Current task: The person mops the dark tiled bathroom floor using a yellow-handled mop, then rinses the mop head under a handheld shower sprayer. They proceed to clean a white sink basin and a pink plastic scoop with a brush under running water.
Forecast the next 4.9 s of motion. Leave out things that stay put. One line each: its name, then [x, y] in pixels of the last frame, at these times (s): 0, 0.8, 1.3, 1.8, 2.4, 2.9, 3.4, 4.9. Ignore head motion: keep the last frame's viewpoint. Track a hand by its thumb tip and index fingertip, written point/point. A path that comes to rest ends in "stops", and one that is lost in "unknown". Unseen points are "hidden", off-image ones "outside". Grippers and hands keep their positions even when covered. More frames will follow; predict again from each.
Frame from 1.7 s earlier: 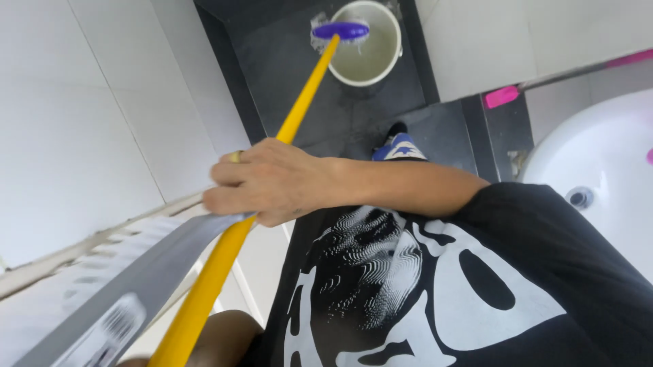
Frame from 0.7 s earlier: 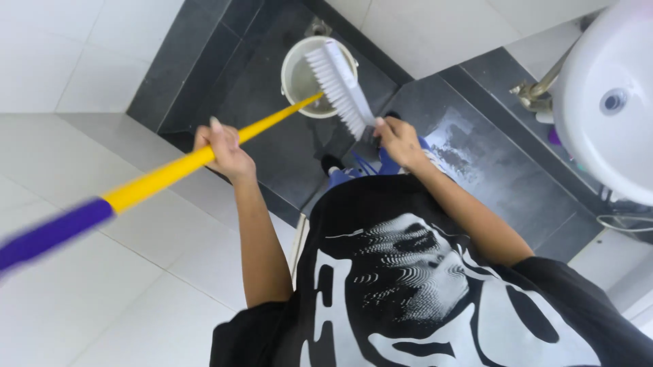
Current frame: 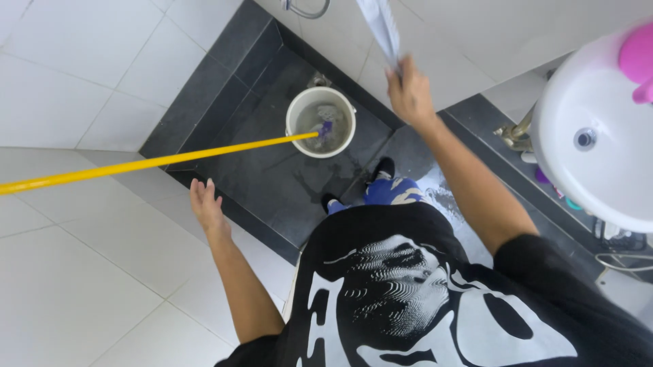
grey scrub brush with white bristles: [383, 31] [368, 4] [378, 21] [229, 57] outside outside [34, 77] [39, 102]
left hand: [212, 182]/[193, 180] [298, 198]/[290, 195] [336, 105]/[336, 100] [235, 114]/[241, 103] outside outside [43, 106]/[43, 109] outside
right hand: [390, 71]/[398, 69] [382, 41]/[389, 35] [391, 69]/[399, 73] [244, 132]/[248, 116] [126, 169]/[128, 155] [149, 172]/[156, 160] [145, 159]/[154, 147] [62, 131]/[64, 106]

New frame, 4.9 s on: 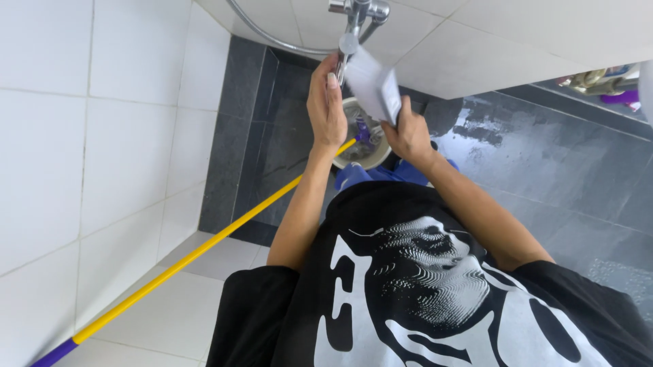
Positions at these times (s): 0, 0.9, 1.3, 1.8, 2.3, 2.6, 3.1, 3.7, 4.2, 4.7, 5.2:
grey scrub brush with white bristles: [375, 90] [488, 159] [577, 226] [574, 209] [603, 191] [651, 205] outside outside outside outside outside
left hand: [332, 78]/[335, 56] [423, 156]/[398, 144] [585, 224]/[566, 199] [609, 209]/[559, 195] [621, 186]/[587, 182] [648, 187]/[613, 185] outside outside outside outside outside
right hand: [384, 119]/[402, 94] [487, 191]/[500, 179] [562, 248]/[569, 244] [579, 232]/[572, 221] [623, 207]/[604, 211] outside outside outside outside outside outside

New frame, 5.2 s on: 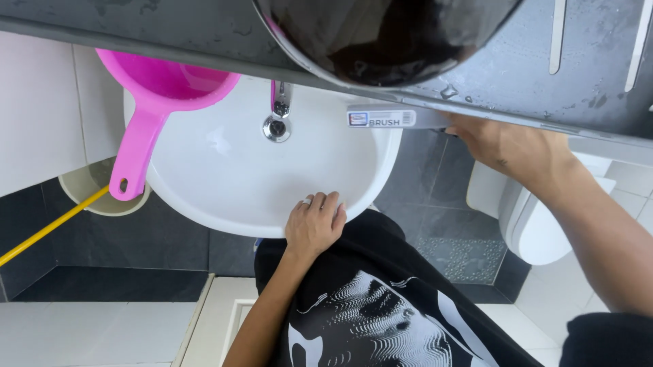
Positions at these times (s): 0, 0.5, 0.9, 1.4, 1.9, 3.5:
grey scrub brush with white bristles: [408, 118] [422, 101] [440, 102] [409, 112] [388, 99] [496, 119]
left hand: [341, 208]/[334, 200] [340, 206]/[332, 197] [339, 205]/[332, 197] [338, 204]/[331, 198] [336, 204]/[329, 198] [185, 162]/[156, 140]
right hand: [446, 130]/[438, 105] [459, 116]/[468, 108] [452, 115]/[454, 100] [443, 130]/[438, 100] [425, 118]/[431, 95] [416, 94]/[421, 86]

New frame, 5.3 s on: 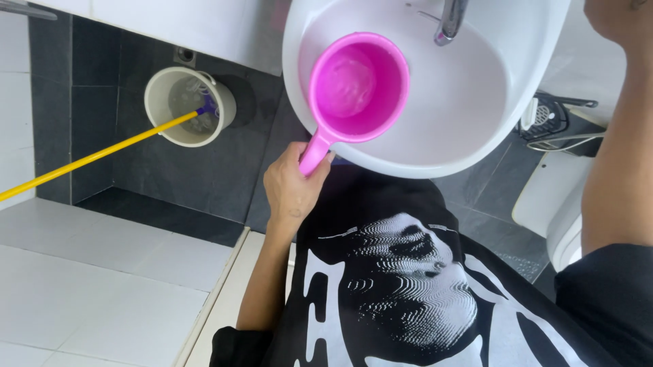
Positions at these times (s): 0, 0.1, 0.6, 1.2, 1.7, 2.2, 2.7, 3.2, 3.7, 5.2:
grey scrub brush with white bristles: hidden hidden [593, 31] [467, 50] [452, 119] [368, 145] [389, 129] [451, 95] [438, 97] [411, 93]
pink plastic water scoop: [356, 94] [359, 95] [363, 89] [347, 86] [354, 81] [315, 84] [281, 83] [287, 82] [284, 79] [321, 82]
left hand: [331, 155]/[313, 154] [334, 153]/[315, 153] [338, 146]/[320, 144] [334, 148]/[317, 146] [335, 151]/[327, 141] [307, 133]/[302, 127] [300, 143]/[294, 141] [301, 141]/[294, 140] [303, 141]/[294, 141] [323, 139]/[316, 136]
right hand: outside outside/[568, 3] [593, 78]/[610, 46] [481, 93]/[488, 60] [464, 159]/[477, 135] [406, 158]/[402, 132] [426, 135]/[421, 115] [455, 113]/[455, 95] [453, 115]/[454, 99] [441, 110]/[442, 92]

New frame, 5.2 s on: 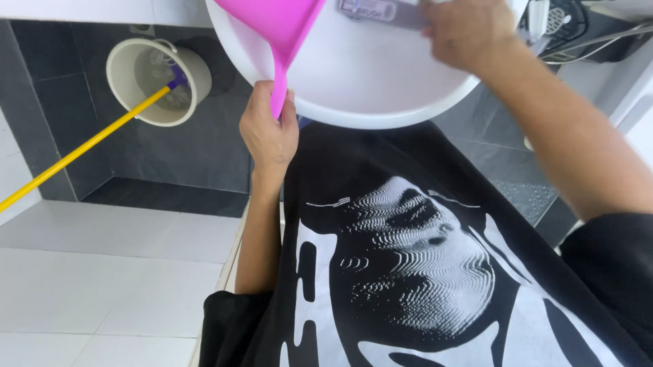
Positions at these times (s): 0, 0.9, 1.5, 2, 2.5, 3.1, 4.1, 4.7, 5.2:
grey scrub brush with white bristles: [393, 12] outside outside outside outside outside hidden hidden outside
pink plastic water scoop: [276, 18] [224, 41] [356, 34] [341, 72] outside outside outside stops
left hand: [291, 92]/[281, 91] [278, 130]/[264, 132] [317, 114]/[304, 100] [330, 148]/[313, 138] [295, 103]/[278, 92] outside outside outside outside
right hand: [433, 29]/[432, 4] [368, 35]/outside [583, 48]/outside outside unknown

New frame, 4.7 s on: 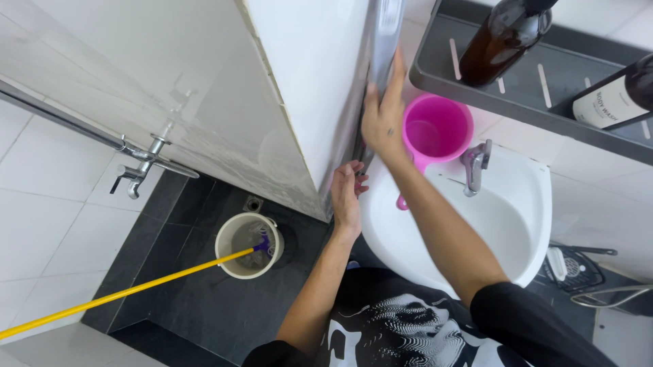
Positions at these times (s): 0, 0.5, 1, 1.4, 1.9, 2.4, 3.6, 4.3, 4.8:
grey scrub brush with white bristles: [384, 46] [374, 86] [374, 97] [411, 168] [510, 236] [531, 180] [538, 199] [572, 193] [561, 192]
left hand: [348, 168]/[357, 163] [359, 183]/[367, 182] [365, 189]/[374, 190] [369, 212]/[375, 209] [458, 265]/[459, 259] [481, 277]/[475, 259] [476, 292]/[476, 271] [480, 288]/[470, 264] [468, 293]/[466, 265]
right hand: [373, 90]/[400, 48] [369, 130]/[387, 97] [372, 140]/[388, 109] [433, 224]/[432, 197] [516, 270]/[527, 247] [556, 210]/[559, 189] [558, 231]/[567, 214] [593, 221]/[599, 203] [586, 218]/[589, 201]

